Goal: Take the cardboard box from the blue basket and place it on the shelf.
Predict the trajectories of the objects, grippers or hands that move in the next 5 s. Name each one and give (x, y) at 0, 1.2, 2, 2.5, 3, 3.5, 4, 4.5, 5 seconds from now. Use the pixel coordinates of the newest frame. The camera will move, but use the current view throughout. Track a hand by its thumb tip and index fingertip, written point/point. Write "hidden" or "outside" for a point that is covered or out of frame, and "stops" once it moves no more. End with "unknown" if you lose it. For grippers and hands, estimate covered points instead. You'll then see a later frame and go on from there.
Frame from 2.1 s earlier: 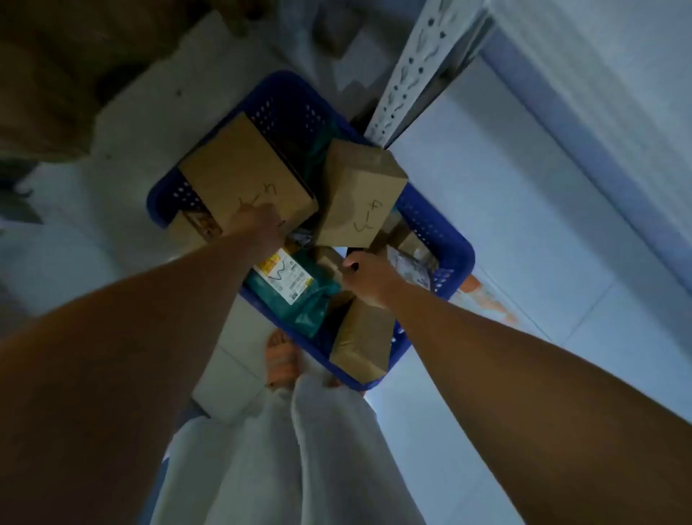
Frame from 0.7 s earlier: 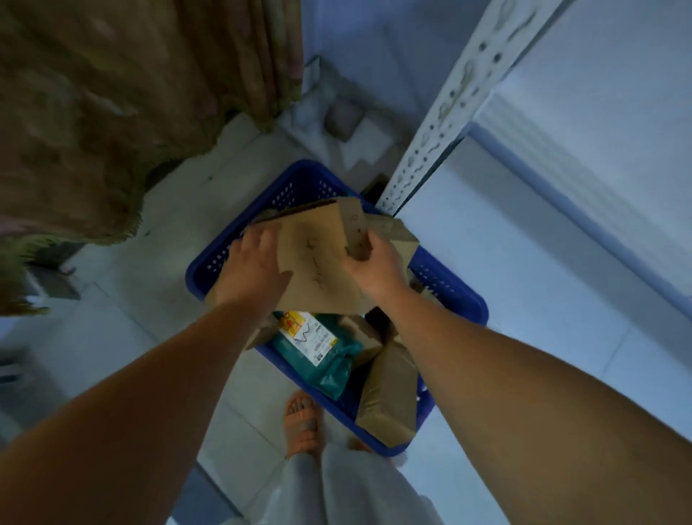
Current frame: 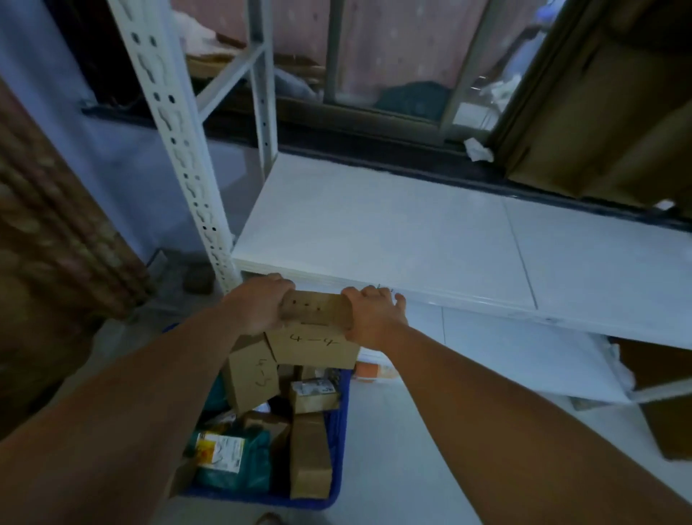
flat cardboard box marked 4-4: (314, 330) (571, 291) (682, 274) (670, 271) (675, 245) (673, 233) (687, 229) (687, 229) hidden
left hand: (285, 328)/(293, 303) (656, 297)/(668, 250) outside outside outside outside outside (656, 315)/(625, 309) (498, 431)/(492, 442)
right hand: (346, 329)/(343, 291) outside outside outside outside outside outside (688, 298)/(649, 288) (522, 388)/(495, 389)

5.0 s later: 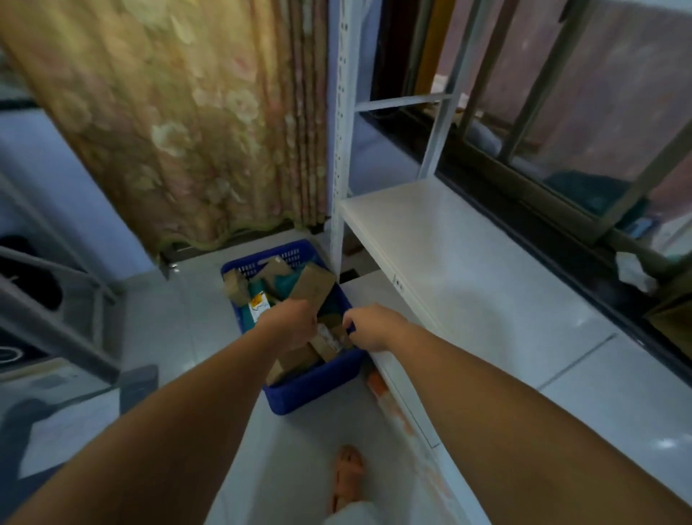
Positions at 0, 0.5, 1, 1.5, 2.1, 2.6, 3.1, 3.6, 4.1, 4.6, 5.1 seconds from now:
taped cardboard box marked 4-3: (311, 288) (311, 288) (311, 288) (310, 285) (317, 297) (311, 277) (294, 288) (293, 297) (289, 283) (288, 215) (334, 232)
left hand: (310, 321)/(306, 329) (263, 272)/(263, 271) (256, 231)/(262, 232) (246, 259)/(253, 260) (268, 280)/(270, 280) (298, 258)/(293, 250) (295, 261)/(286, 268) (288, 285)/(294, 266) (282, 274)/(291, 254) (274, 212)/(295, 184) (313, 228)/(350, 199)
right hand: (354, 332)/(347, 327) (303, 277)/(299, 281) (286, 243)/(302, 245) (285, 273)/(305, 267) (296, 273)/(330, 276) (280, 272)/(306, 260) (286, 276)/(287, 273) (308, 287)/(318, 285) (308, 281)/(316, 260) (305, 217)/(320, 184) (341, 249)/(388, 214)

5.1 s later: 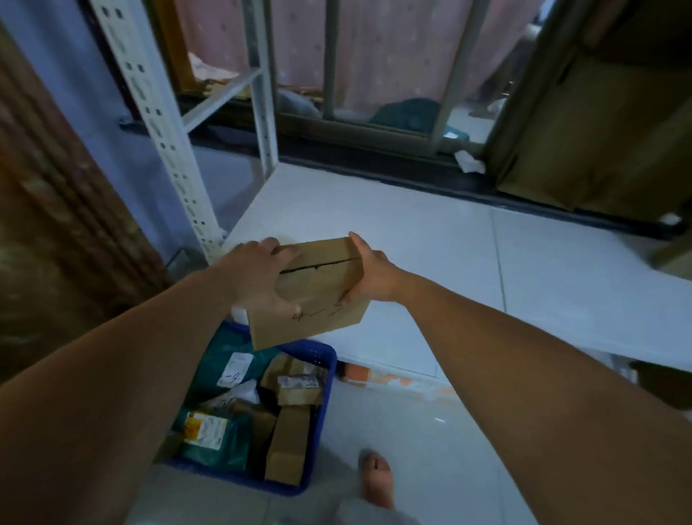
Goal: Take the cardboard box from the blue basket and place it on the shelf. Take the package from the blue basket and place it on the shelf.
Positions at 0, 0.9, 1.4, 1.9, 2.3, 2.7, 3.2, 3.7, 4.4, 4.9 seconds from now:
taped cardboard box marked 4-3: (308, 290) (562, 283) (550, 263) (540, 235) (542, 223) stops
left hand: (303, 308)/(304, 244) (588, 301)/(592, 249) (541, 263)/(545, 246) (542, 228)/(538, 216) (550, 226)/(542, 214) (540, 235)/(538, 208) (435, 263)/(425, 248) (253, 361)/(249, 372) (168, 403)/(165, 408) (159, 425)/(142, 453)
right hand: (342, 304)/(350, 233) (636, 306)/(629, 246) (629, 281)/(607, 245) (595, 245)/(584, 228) (591, 250)/(574, 213) (596, 235)/(578, 202) (455, 272)/(427, 253) (289, 336)/(277, 334) (191, 375)/(179, 368) (161, 427)/(164, 420)

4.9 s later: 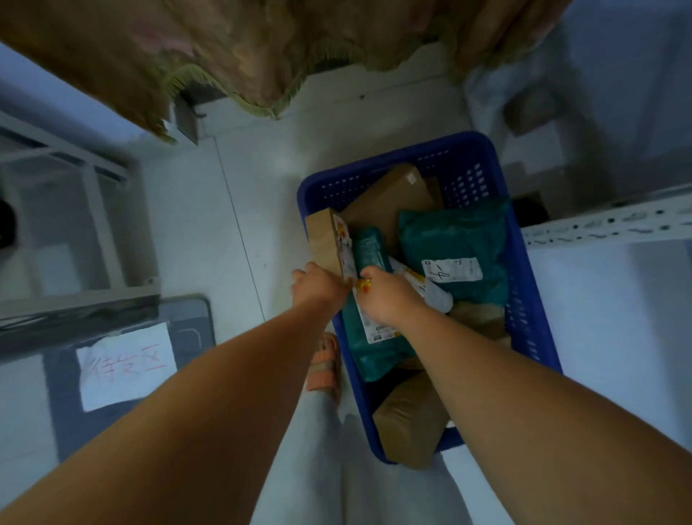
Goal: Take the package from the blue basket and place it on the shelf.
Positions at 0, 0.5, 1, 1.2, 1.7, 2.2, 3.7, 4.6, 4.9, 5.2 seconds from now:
small cardboard box with white and orange label: (331, 245) (333, 240) (415, 291) (545, 360) outside hidden outside hidden outside outside
left hand: (354, 275)/(317, 274) (345, 258)/(313, 258) (488, 273)/(470, 192) outside/(677, 255) unknown
right hand: (356, 290)/(361, 276) (371, 296)/(380, 281) (425, 332)/(492, 233) (569, 433)/outside unknown

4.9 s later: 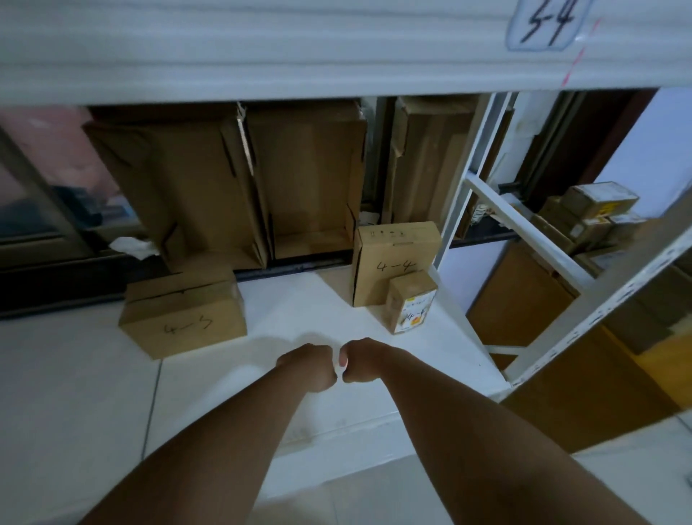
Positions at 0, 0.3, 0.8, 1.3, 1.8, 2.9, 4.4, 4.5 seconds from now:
left hand: (327, 368)/(327, 353) (216, 408)/(219, 402) outside outside outside outside outside outside
right hand: (348, 374)/(345, 365) (262, 396)/(261, 386) outside outside outside outside outside outside

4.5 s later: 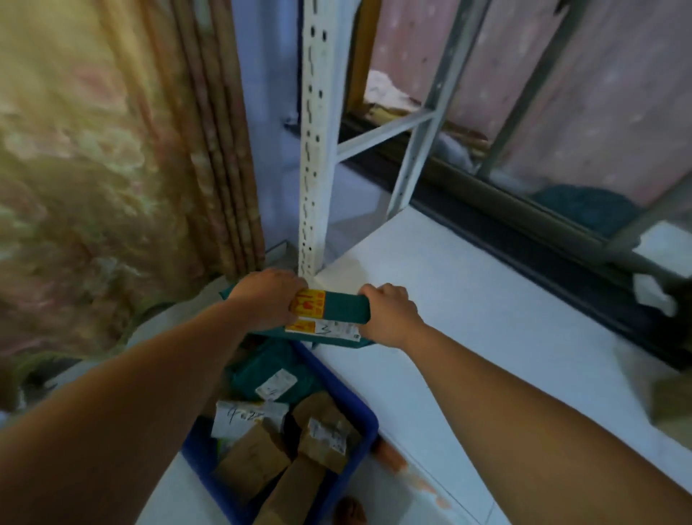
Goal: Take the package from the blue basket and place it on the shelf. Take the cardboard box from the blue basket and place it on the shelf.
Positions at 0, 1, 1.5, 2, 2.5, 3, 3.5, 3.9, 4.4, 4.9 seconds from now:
long teal package with yellow and white labels: (319, 315) (636, 465) (688, 507) (688, 468) (688, 462) outside outside outside hidden hidden
left hand: (298, 314)/(306, 290) (678, 477)/(687, 451) outside outside outside outside outside outside outside (202, 498)/(203, 488)
right hand: (356, 327)/(358, 299) outside outside outside outside outside outside/(589, 504) outside outside (282, 462)/(279, 453)

